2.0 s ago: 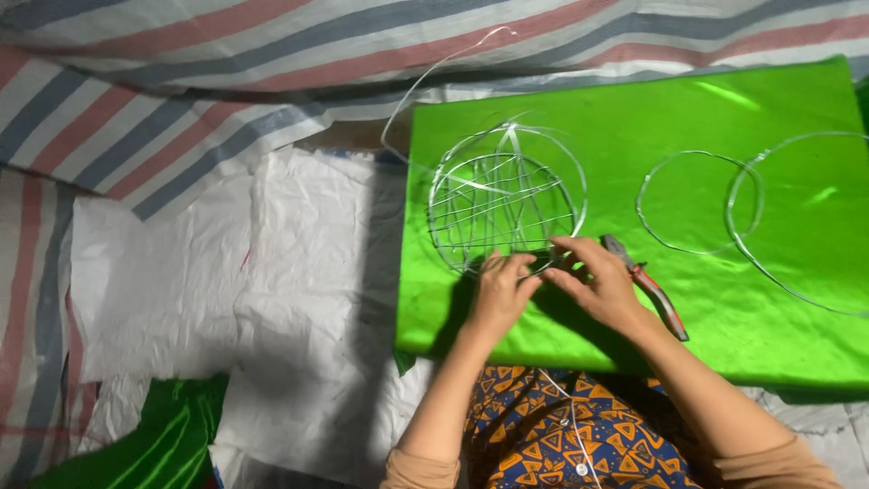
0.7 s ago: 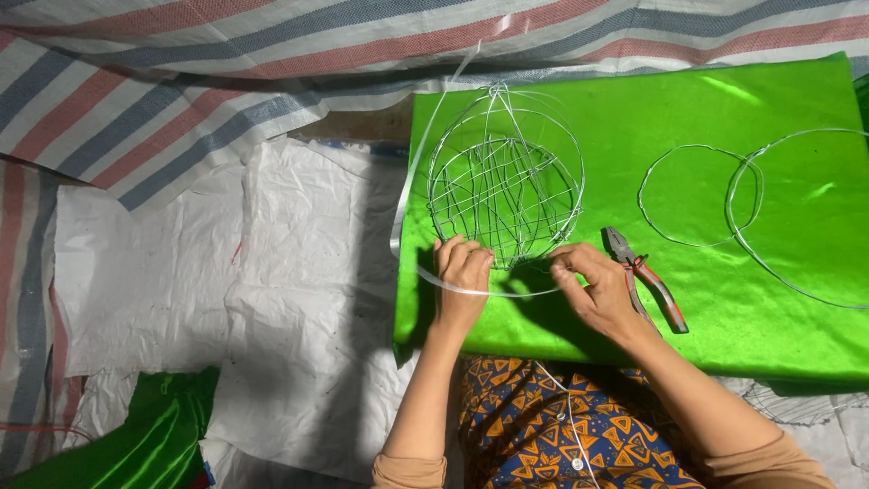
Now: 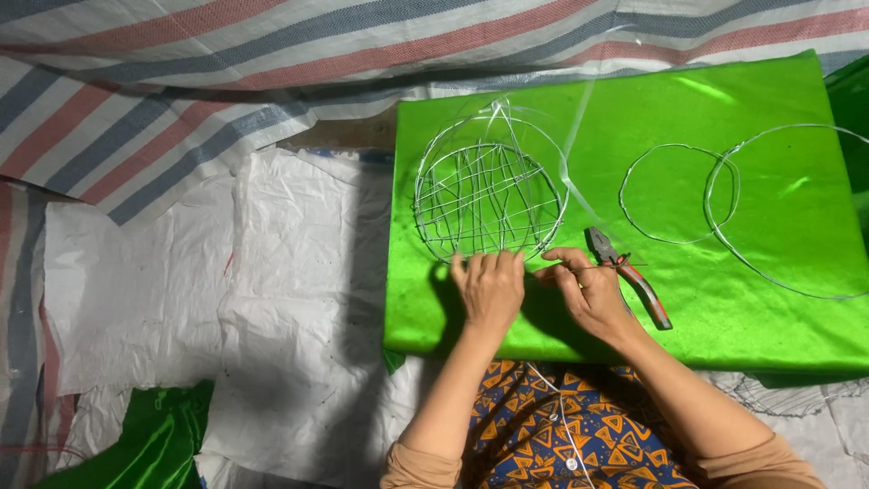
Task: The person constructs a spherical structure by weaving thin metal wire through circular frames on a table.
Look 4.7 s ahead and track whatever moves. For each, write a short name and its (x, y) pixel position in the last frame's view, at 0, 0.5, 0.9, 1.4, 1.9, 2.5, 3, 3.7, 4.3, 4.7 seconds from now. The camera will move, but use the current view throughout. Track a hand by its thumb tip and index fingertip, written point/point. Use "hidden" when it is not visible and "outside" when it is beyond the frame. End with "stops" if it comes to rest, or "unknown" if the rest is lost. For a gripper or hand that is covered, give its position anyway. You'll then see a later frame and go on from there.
spherical wire cage frame: (490, 187) (484, 191) (481, 192) (474, 195) (466, 200) (458, 207) (461, 207) stops
long thin wire strand: (566, 170) (723, 200) (612, 242) (580, 263) (569, 269) (578, 244) (574, 255) (797, 243) (618, 273) (663, 289)
left hand: (523, 256)/(512, 263) (507, 256)/(500, 246) (510, 253)/(506, 251) (511, 255)/(506, 261) (506, 252)/(503, 261) (516, 255)/(508, 266) (506, 255)/(502, 264) (510, 260)/(502, 262) stops
right hand: (556, 267)/(543, 257) (741, 266)/(709, 261) (621, 333)/(595, 317) (544, 288)/(531, 281) (524, 290)/(514, 299) (533, 290)/(512, 285) (548, 305)/(546, 312) outside/(830, 235) (693, 345)/(655, 322) (591, 371)/(568, 356)

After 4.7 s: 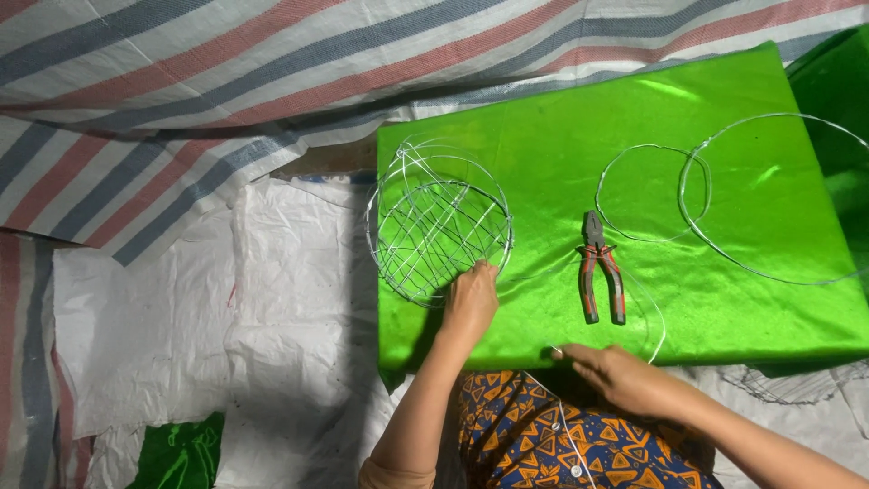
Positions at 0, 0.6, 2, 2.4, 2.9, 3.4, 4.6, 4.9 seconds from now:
spherical wire cage frame: (441, 227) (444, 228) (465, 260) (479, 270) (484, 274) (485, 276) (476, 263) (471, 241)
long thin wire strand: (638, 285) (547, 244) (451, 411) (445, 417) (446, 413) (490, 404) (509, 237) (504, 213)
left hand: (490, 272)/(485, 271) (496, 276)/(494, 282) (468, 336)/(461, 356) (477, 350)/(470, 365) (479, 347)/(471, 363) (490, 357)/(473, 364) (468, 336)/(456, 351) (462, 322)/(447, 323)
right hand: (576, 372)/(554, 359) (523, 304)/(511, 297) (505, 166)/(493, 177) (516, 260)/(499, 273) (559, 313)/(561, 315) (510, 241)/(530, 241) (546, 123)/(550, 128) (544, 148)/(544, 151)

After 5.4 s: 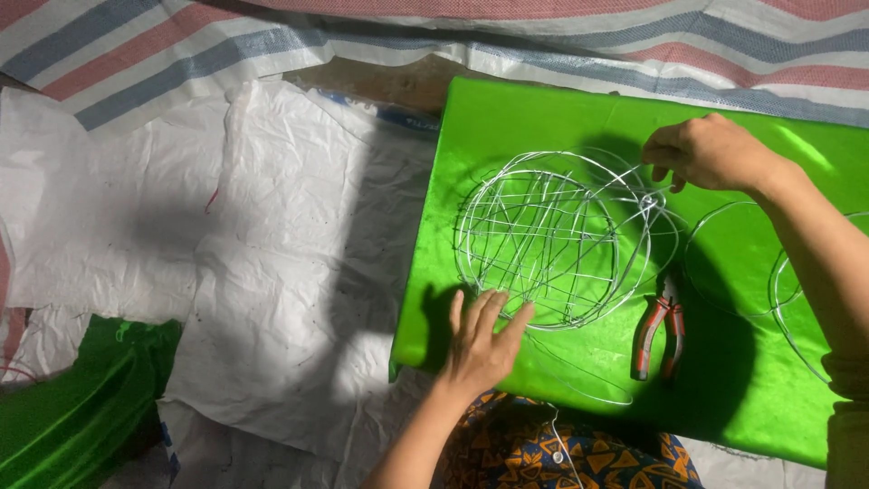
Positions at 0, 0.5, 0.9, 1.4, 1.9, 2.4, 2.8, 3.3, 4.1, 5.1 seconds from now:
spherical wire cage frame: (550, 240) (549, 252) (535, 228) (533, 213) (534, 208) (537, 206) (535, 205) (540, 209) (547, 202) (546, 211)
long thin wire strand: (584, 206) (594, 173) (616, 157) (615, 155) (627, 121) (651, 117) (599, 320) (576, 308) (546, 292) (539, 298)
left hand: (515, 322)/(527, 304) (551, 353)/(511, 331) (524, 308)/(510, 296) (533, 309)/(532, 295) (585, 349)/(528, 307) (549, 306)/(550, 280) (553, 304)/(549, 283) (535, 306)/(557, 293) (566, 348)/(535, 301) (588, 364)/(531, 299)
right hand: (644, 159)/(640, 164) (664, 68)/(663, 77) (661, 103)/(658, 112) (648, 116)/(645, 123) (688, 46)/(676, 62) (700, 61)/(693, 64) (660, 322)/(617, 313) (552, 352)/(553, 355) (552, 302)/(530, 304) (584, 284)/(565, 297)

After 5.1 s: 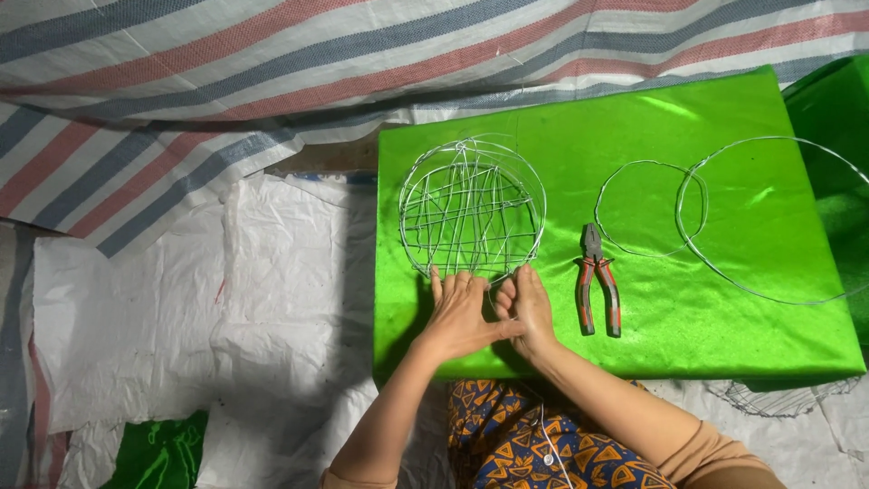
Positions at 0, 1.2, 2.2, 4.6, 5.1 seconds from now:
spherical wire cage frame: (471, 212) (488, 229) (505, 235) (533, 237) (542, 227)
long thin wire strand: (497, 289) (551, 172) (555, 153) hidden hidden
left hand: (532, 325)/(488, 290) (520, 329)/(488, 312) (501, 325)/(504, 319) (507, 310)/(500, 281) (464, 297)/(454, 279)
right hand: (530, 267)/(517, 282) (551, 181)/(551, 180) (582, 75)/(562, 89) unknown

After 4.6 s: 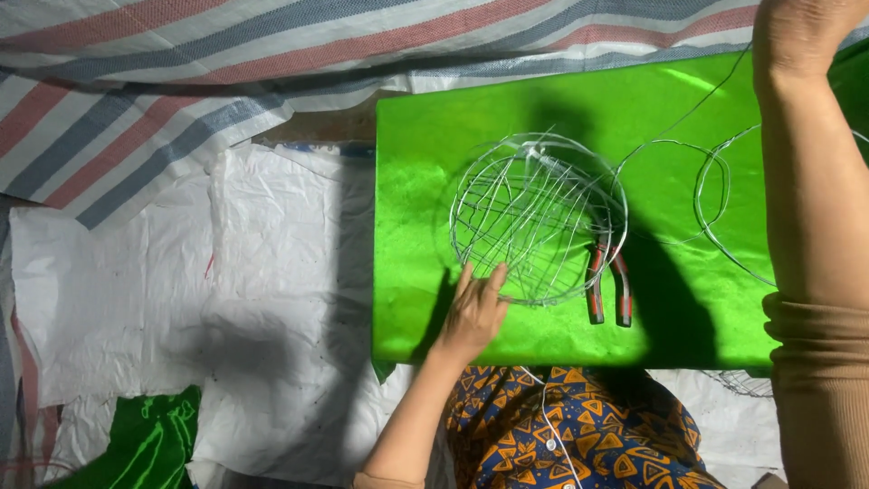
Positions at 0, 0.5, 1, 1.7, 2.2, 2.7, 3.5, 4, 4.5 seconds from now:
spherical wire cage frame: (538, 220) (547, 210) (557, 199) (563, 196) (556, 194) (554, 212) (557, 218) stops
long thin wire strand: hidden hidden (674, 115) (666, 127) (655, 121) (651, 123) hidden hidden (619, 115)
left hand: (507, 295)/(501, 266) (463, 283)/(453, 263) (497, 273)/(498, 261) (523, 284)/(522, 270) (527, 286)/(519, 273) (513, 298)/(512, 297) (541, 298)/(527, 302) (539, 292)/(530, 295) (548, 297)/(549, 295)

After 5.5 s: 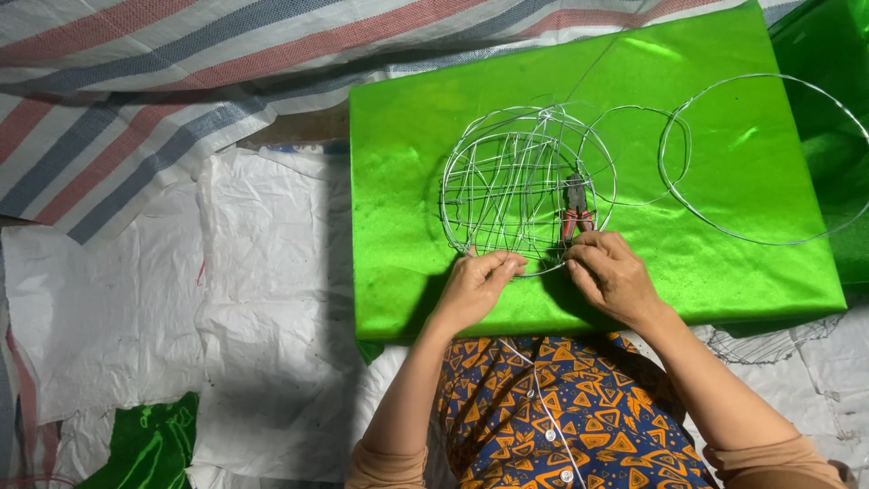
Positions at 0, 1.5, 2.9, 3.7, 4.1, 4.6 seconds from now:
spherical wire cage frame: (528, 192) (524, 204) (539, 195) (558, 185) (558, 182) (550, 180)
long thin wire strand: (570, 98) (596, 121) (580, 125) (620, 120) (606, 120) (590, 111)
left hand: (512, 261)/(526, 267) (484, 270)/(486, 261) (521, 292)/(518, 277) (524, 286)/(533, 273) (530, 284)/(541, 273) (533, 277)/(532, 272)
right hand: (568, 261)/(568, 256) (525, 257)/(523, 282) (521, 231)/(519, 229) (551, 191)/(546, 190) (557, 173)/(554, 177) (535, 180)/(537, 182)

